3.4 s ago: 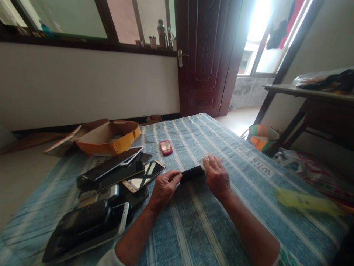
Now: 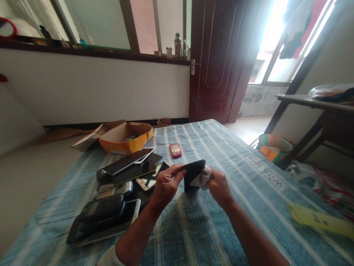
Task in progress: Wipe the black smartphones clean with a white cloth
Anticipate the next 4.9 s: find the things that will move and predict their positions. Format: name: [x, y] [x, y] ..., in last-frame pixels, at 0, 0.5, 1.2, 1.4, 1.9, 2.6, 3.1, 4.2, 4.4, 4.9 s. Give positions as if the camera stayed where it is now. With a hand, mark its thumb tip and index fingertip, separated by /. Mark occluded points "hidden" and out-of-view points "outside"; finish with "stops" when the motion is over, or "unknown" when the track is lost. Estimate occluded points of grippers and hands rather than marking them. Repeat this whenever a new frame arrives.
left hand: [186, 170]/[189, 167] [185, 169]/[186, 166] [188, 178]/[189, 174] [188, 181]/[189, 176] [187, 177]/[190, 179] [188, 176]/[190, 180] [189, 181]/[190, 179] [189, 184]/[191, 180] [187, 186]/[191, 180] [184, 186]/[190, 180]
right hand: [205, 177]/[202, 179] [207, 178]/[206, 180] [206, 172]/[205, 177] [204, 174]/[202, 180] [199, 178]/[194, 175] [207, 176]/[197, 169] stops

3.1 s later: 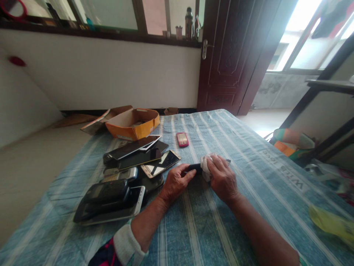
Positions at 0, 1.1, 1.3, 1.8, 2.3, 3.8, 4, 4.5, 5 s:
left hand: [195, 171]/[196, 169] [195, 175]/[197, 170] [193, 176]/[196, 170] [189, 176]/[196, 171] [185, 173]/[190, 171] [185, 171]/[189, 171] stops

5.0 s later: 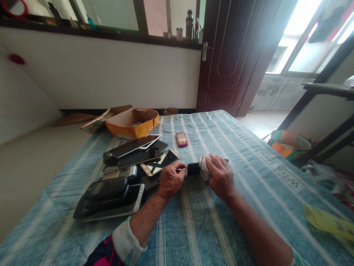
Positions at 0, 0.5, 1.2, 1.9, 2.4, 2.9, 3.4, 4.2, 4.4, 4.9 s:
white cloth: [204, 167] [203, 168] [192, 168] [192, 167] [207, 163] [195, 163] [214, 160] [216, 161] [201, 161] [197, 163]
left hand: [185, 169]/[188, 170] [185, 169]/[188, 170] [186, 169]/[189, 169] [187, 169]/[191, 167] [192, 167]/[191, 167] [192, 165]/[193, 168] [191, 164]/[192, 168] [191, 164]/[192, 168] stops
right hand: [211, 167]/[203, 159] [211, 168]/[203, 159] [199, 170]/[192, 161] [197, 169]/[191, 159] [212, 166]/[205, 156] [199, 169]/[193, 159] [221, 165]/[214, 155] [220, 165]/[216, 153] [207, 168]/[202, 156] [203, 169]/[197, 157]

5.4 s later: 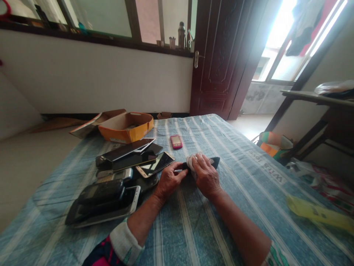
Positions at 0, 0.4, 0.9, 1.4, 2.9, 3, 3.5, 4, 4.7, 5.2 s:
white cloth: [191, 163] [191, 163] [198, 162] [192, 163] [190, 167] [189, 167] [196, 181] [191, 191] [199, 161] [198, 163]
right hand: [198, 169]/[191, 159] [195, 169]/[190, 159] [204, 166]/[198, 157] [199, 169]/[193, 160] [194, 170]/[188, 161] [193, 169]/[187, 164] [207, 176]/[197, 174] [191, 204]/[191, 197] [205, 163]/[196, 161] [205, 164]/[196, 160]

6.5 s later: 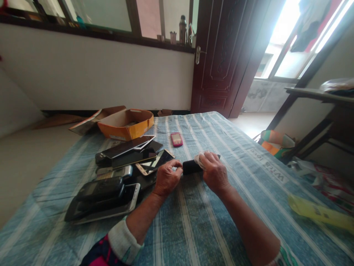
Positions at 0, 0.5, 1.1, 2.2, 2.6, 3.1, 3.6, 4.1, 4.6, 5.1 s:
white cloth: [199, 160] [199, 160] [199, 160] [198, 160] [199, 160] [189, 163] [211, 159] [190, 163] [208, 159] [208, 160]
left hand: [180, 168]/[183, 168] [180, 166]/[182, 166] [181, 166]/[183, 166] [181, 166]/[183, 167] [182, 166]/[184, 165] [184, 165]/[185, 164] stops
right hand: [205, 163]/[197, 158] [205, 162]/[197, 158] [205, 163]/[197, 158] [206, 164]/[197, 157] [206, 164]/[197, 158] [194, 167]/[187, 161] [218, 163]/[209, 156] [196, 168]/[189, 161] [216, 164]/[206, 157] [214, 165]/[206, 157]

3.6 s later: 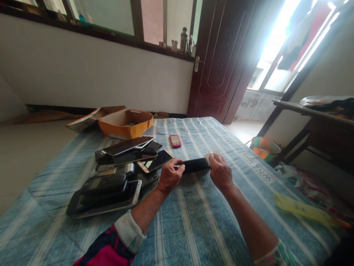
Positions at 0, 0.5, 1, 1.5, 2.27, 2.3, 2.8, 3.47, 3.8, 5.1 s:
white cloth: [209, 160] [189, 163] [206, 160] [206, 161] [199, 161] [201, 161] [203, 161] [195, 162] stops
left hand: [184, 165]/[184, 164] [186, 164]/[186, 164] [185, 164]/[185, 165] [186, 164]/[186, 166] [187, 164]/[185, 165] [187, 164]/[185, 165] [187, 164]/[185, 165] [186, 166]/[185, 165] [186, 168]/[185, 164] [178, 171]/[180, 172]
right hand: [215, 163]/[207, 157] [195, 168]/[188, 160] [212, 164]/[204, 158] [211, 165]/[204, 158] [207, 166]/[198, 158] [208, 166]/[200, 158] [209, 166]/[201, 158] [201, 168]/[194, 159] stops

